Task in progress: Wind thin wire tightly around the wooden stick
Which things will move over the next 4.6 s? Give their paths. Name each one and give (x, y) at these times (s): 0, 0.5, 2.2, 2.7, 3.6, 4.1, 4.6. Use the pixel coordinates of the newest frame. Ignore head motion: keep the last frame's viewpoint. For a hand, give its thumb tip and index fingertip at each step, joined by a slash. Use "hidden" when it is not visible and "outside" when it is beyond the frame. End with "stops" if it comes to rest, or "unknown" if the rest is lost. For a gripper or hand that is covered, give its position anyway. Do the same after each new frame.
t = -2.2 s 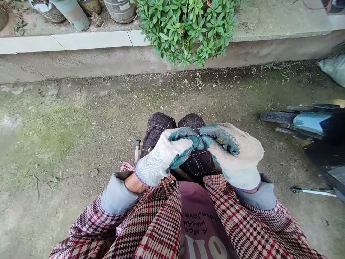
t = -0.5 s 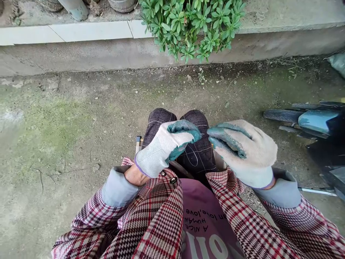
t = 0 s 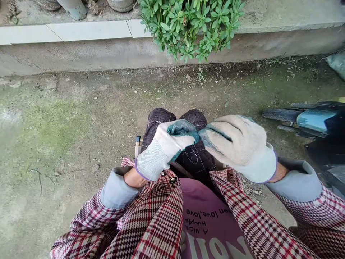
thin wire: (196, 150) (199, 134) (193, 150) (188, 161) (185, 146) (186, 162) (190, 160)
right hand: (205, 136)/(202, 137) (202, 135)/(202, 138) (205, 138)/(201, 134) (201, 142)/(196, 147) (198, 137)/(194, 137) (199, 144)/(194, 146) (197, 146)/(198, 147)

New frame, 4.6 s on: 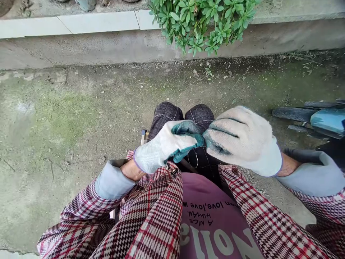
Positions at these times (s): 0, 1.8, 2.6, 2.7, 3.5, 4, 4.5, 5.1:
thin wire: (196, 153) (192, 156) (195, 150) (195, 150) hidden hidden (192, 137) (191, 137)
right hand: (204, 139)/(205, 140) (204, 136)/(206, 140) (209, 135)/(204, 137) (207, 135)/(200, 136) (203, 137)/(198, 130) (206, 133)/(202, 127) (206, 133)/(200, 132) (201, 139)/(195, 131)

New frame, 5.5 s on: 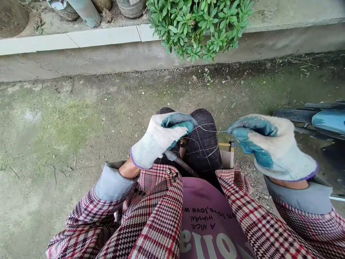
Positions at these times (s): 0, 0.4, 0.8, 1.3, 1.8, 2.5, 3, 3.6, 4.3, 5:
thin wire: (206, 132) (213, 131) (206, 133) (199, 137) (199, 136) (197, 137) (195, 135) stops
left hand: (187, 128)/(193, 126) (195, 134)/(201, 135) (194, 128)/(193, 129) (197, 131)/(195, 135) (193, 139)/(195, 138) (192, 139)/(192, 136) (189, 139)/(189, 135) (189, 140)/(191, 137) (186, 140)/(190, 135) (185, 139)/(189, 137)
right hand: (231, 132)/(231, 131) (244, 124)/(243, 120) unknown

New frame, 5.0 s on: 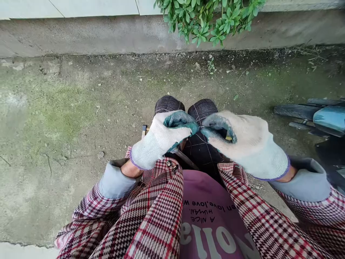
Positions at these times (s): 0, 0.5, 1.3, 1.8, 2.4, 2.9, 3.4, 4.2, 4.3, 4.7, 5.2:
wooden stick with wire coil: (183, 157) (183, 157) (183, 157) (183, 157) (183, 157) (183, 157) (183, 157) (183, 159) (180, 158) (182, 156) (120, 64)
thin wire: (200, 128) (202, 130) (201, 132) (200, 143) (196, 140) (201, 148) (206, 143) (224, 138) (223, 134) (224, 126) (206, 117)
left hand: (191, 131)/(196, 129) (192, 131)/(195, 130) (195, 134)/(193, 133) (195, 133)/(194, 133) (190, 141)/(192, 141) (193, 143)/(194, 144) (180, 126)/(186, 115) (169, 152)/(174, 148) (167, 152)/(171, 150) (164, 161)/(168, 151) (132, 82)/(138, 85)
right hand: (206, 131)/(202, 125) (211, 131)/(209, 132) (208, 131)/(199, 130) (202, 132)/(206, 139) (203, 144)/(199, 143) (204, 143)/(207, 148) (218, 135)/(215, 136) (253, 132)/(250, 129) (254, 132)/(250, 129) (261, 107)/(262, 106) unknown

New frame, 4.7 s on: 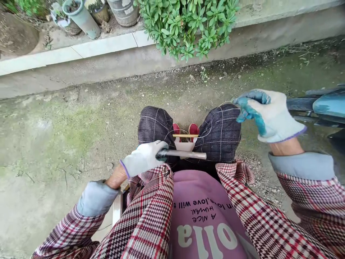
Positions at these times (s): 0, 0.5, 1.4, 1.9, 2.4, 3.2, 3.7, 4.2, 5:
wooden stick with wire coil: (179, 154) (114, 79) (177, 98) (183, 108) (188, 113) (189, 43) (194, 86) (189, 75) (193, 82)
thin wire: (212, 122) (196, 116) (175, 108) (180, 121) (184, 125) (186, 68) (188, 89) (186, 83) (187, 87)
left hand: (163, 161)/(167, 152) (128, 93)/(134, 96) (175, 110)/(176, 114) (178, 119)/(176, 122) (178, 121)/(178, 124) (180, 78)/(182, 78) (185, 87)/(185, 90) unknown

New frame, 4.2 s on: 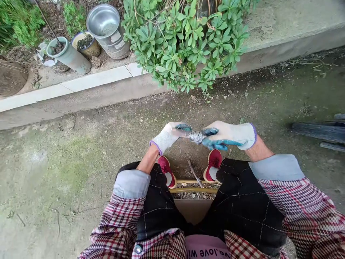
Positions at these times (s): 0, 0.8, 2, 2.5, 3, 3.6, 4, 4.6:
wooden stick with wire coil: (196, 137) (199, 130) (195, 117) (195, 145) (194, 145) (190, 120) (190, 119) (186, 117)
thin wire: (191, 138) (192, 131) (195, 122) (194, 143) (193, 145) (191, 121) (192, 121) (187, 119)
right hand: (202, 145)/(205, 144) (206, 135)/(209, 136) (195, 128)/(201, 130) (205, 150)/(211, 148) (204, 148)/(206, 149) (196, 129)/(199, 131) (190, 131)/(198, 134) (189, 129)/(195, 130)

